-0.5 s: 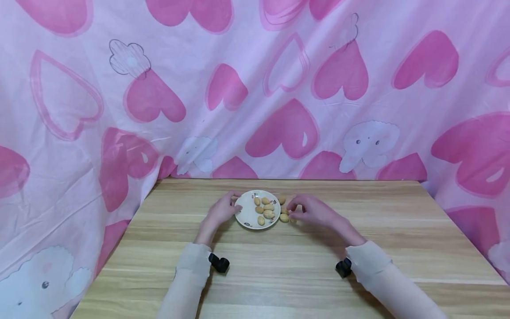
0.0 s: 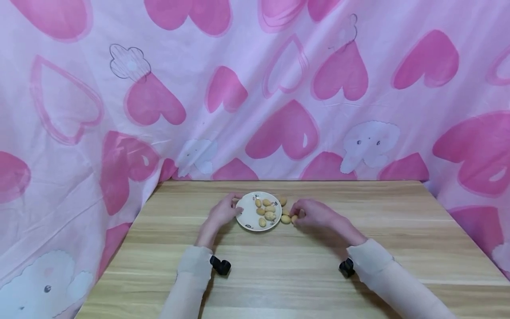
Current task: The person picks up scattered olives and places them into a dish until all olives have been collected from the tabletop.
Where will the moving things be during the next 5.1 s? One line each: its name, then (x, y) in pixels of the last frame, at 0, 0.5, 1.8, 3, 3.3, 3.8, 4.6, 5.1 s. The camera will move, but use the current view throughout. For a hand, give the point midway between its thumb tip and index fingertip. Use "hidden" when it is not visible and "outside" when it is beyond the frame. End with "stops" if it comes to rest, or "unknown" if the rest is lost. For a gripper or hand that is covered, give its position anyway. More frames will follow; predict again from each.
yellow oval olive: (294, 219) (295, 218) (263, 210) (254, 215) stops
right hand: (294, 222) (295, 221) (263, 213) (262, 213) (270, 207) (280, 201) stops

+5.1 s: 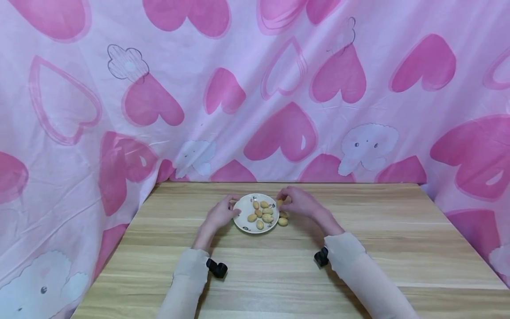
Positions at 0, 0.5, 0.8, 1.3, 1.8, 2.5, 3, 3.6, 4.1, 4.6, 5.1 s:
yellow oval olive: (280, 202) (272, 208) (266, 213) (255, 221) (252, 225) stops
yellow oval olive: (283, 214) (283, 214) (283, 214) (283, 214) (283, 214) (283, 214) (283, 214) (284, 215) (283, 219) (283, 216) (272, 212)
right hand: (279, 206) (271, 212) (265, 216) (254, 225) (252, 227) (269, 217) (280, 217) (283, 217) (284, 216) (284, 218) (273, 213)

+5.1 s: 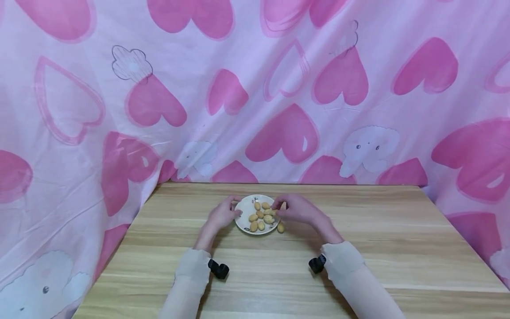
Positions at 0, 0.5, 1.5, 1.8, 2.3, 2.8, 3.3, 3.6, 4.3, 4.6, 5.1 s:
yellow oval olive: (273, 213) (259, 210) (250, 212) stops
right hand: (275, 214) (259, 211) (250, 212) (256, 210) (269, 213) (274, 218) (281, 228) (284, 230) (281, 232) stops

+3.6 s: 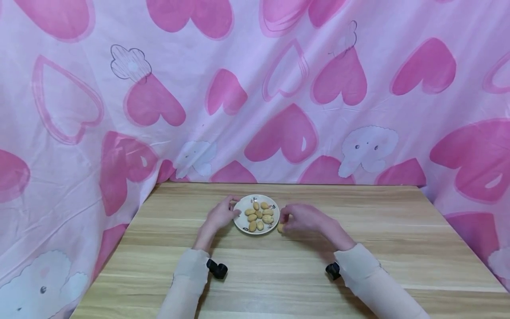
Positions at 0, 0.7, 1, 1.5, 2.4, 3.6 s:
yellow oval olive: (280, 228) (278, 229) (278, 230) (278, 227) (254, 206) (250, 202)
right hand: (283, 230) (280, 232) (279, 233) (278, 230) (253, 208) (261, 202)

